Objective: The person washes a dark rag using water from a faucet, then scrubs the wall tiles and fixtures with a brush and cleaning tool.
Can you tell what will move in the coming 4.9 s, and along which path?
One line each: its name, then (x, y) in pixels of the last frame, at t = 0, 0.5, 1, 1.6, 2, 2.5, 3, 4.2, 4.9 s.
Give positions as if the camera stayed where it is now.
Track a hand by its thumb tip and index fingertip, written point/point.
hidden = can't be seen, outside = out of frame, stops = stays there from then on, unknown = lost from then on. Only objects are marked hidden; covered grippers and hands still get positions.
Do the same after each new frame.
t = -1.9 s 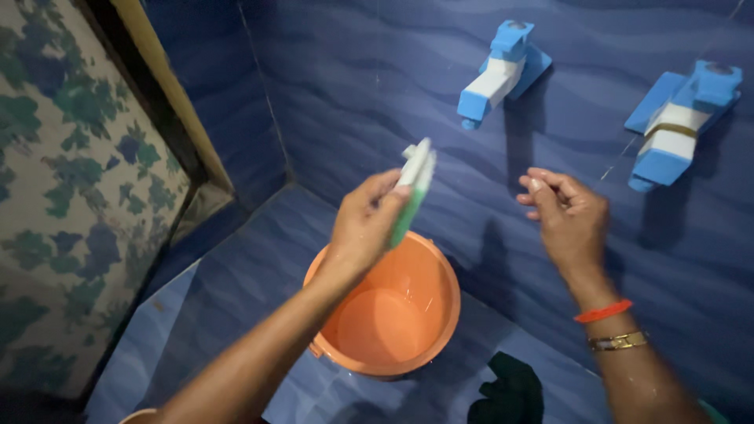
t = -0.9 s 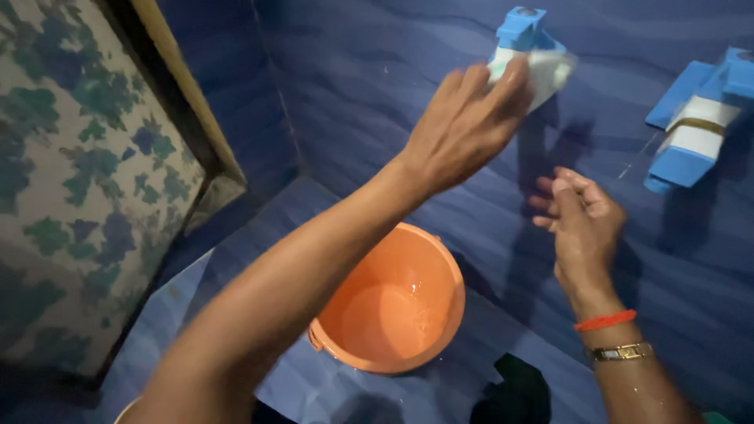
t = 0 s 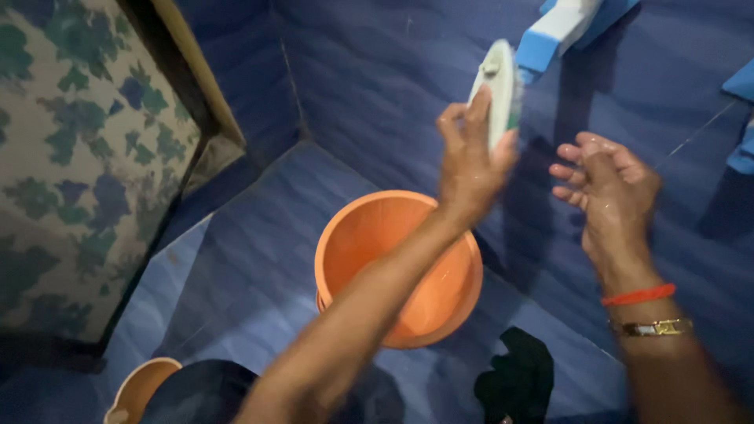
white scrub brush with green bristles: (496, 100) (319, 201) (288, 217) (444, 94) outside outside outside (640, 108) outside
left hand: (508, 134)/(480, 85) (324, 208)/(310, 179) (306, 216)/(292, 211) (434, 124)/(434, 94) outside outside outside (652, 151)/(656, 85) (719, 97)/(748, 34)
right hand: (585, 144)/(577, 138) (559, 172)/(552, 166) (556, 229)/(567, 213) outside/(715, 130) outside outside outside outside outside

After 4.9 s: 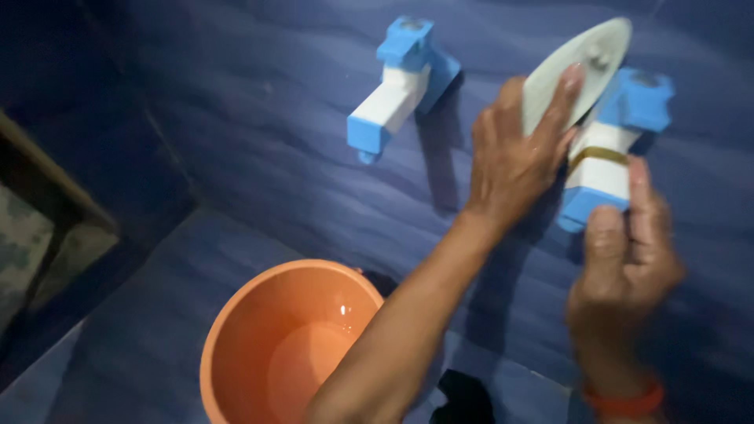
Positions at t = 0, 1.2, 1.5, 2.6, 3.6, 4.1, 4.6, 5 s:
white scrub brush with green bristles: (570, 82) (541, 113) (507, 205) (660, 159) (671, 141) (717, 75) (675, 123) (690, 101)
left hand: (554, 150)/(556, 103) (538, 165)/(547, 115) (509, 244)/(510, 197) (604, 191)/(592, 202) (607, 185)/(603, 193) (650, 149)/(631, 156) (624, 188)/(611, 188) (626, 179)/(613, 178)
right hand: (606, 208)/(626, 161) (625, 210)/(631, 156) (620, 207)/(609, 182) (639, 185)/(715, 135) (656, 162)/(729, 117) (688, 129)/outside (658, 165)/(735, 111) (666, 154)/(748, 93)

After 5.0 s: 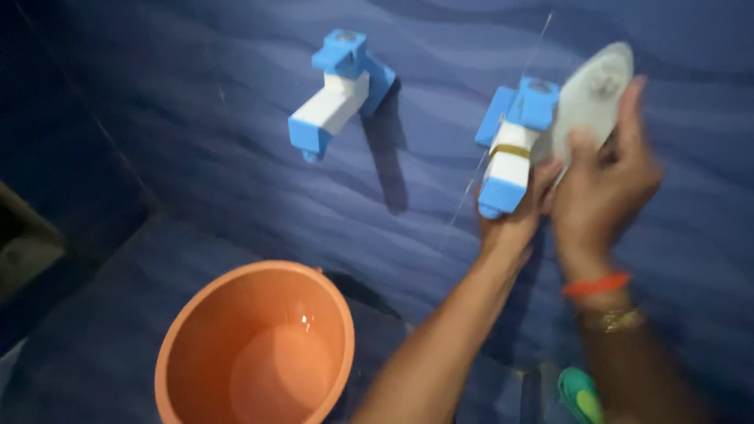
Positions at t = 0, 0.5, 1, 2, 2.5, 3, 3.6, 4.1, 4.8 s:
white scrub brush with green bristles: (588, 108) (548, 162) (474, 185) (456, 154) (453, 148) (446, 145) (453, 134) (431, 114) (378, 196)
left hand: (549, 174)/(540, 174) (522, 205)/(519, 216) (487, 210)/(433, 165) (462, 160)/(408, 128) (458, 159)/(399, 133) (456, 151)/(403, 126) (462, 149)/(406, 123) (457, 166)/(417, 129) (404, 207)/(362, 189)
right hand: (574, 152)/(624, 101) (550, 183)/(572, 143) (503, 209)/(507, 190) (508, 174)/(515, 165) (513, 169)/(511, 164) (511, 162)/(508, 162) (492, 173)/(503, 168) (521, 219)/(531, 213) (531, 234)/(556, 227)

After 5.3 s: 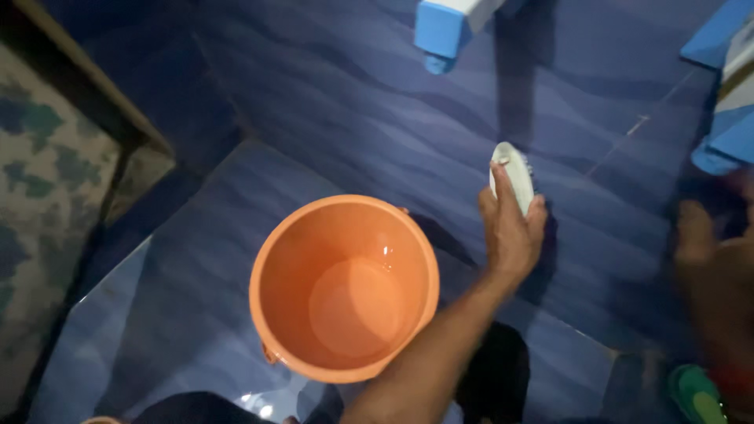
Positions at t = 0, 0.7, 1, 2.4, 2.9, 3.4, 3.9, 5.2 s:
white scrub brush with green bristles: (511, 183) (371, 310) (366, 325) (595, 10) outside outside outside hidden
left hand: (533, 201)/(486, 167) (368, 331)/(374, 295) (365, 344)/(373, 309) (596, 53)/outside outside outside outside unknown
right hand: (684, 219)/(713, 202) (529, 268)/(543, 242) (527, 281)/(539, 250) (723, 97)/outside (729, 94)/outside (720, 89)/outside (725, 95)/outside unknown

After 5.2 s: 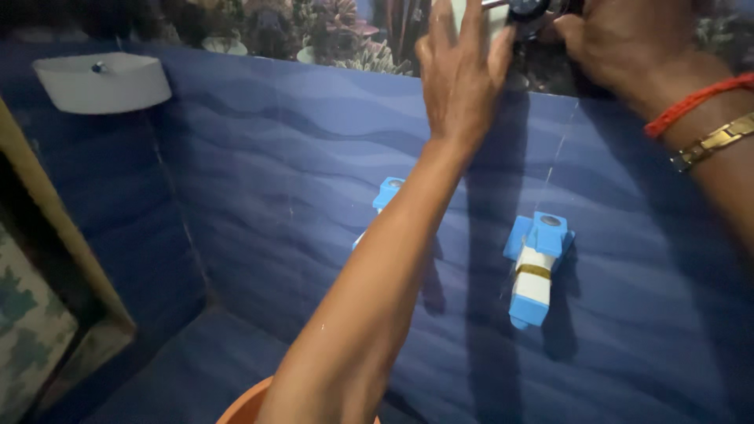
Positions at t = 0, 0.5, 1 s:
white scrub brush with green bristles: (476, 16) (481, 34) (475, 25)
left hand: (505, 45)/outside (505, 47)/(455, 1) (500, 39)/(461, 4)
right hand: (556, 18)/(565, 12) outside/(562, 3) unknown

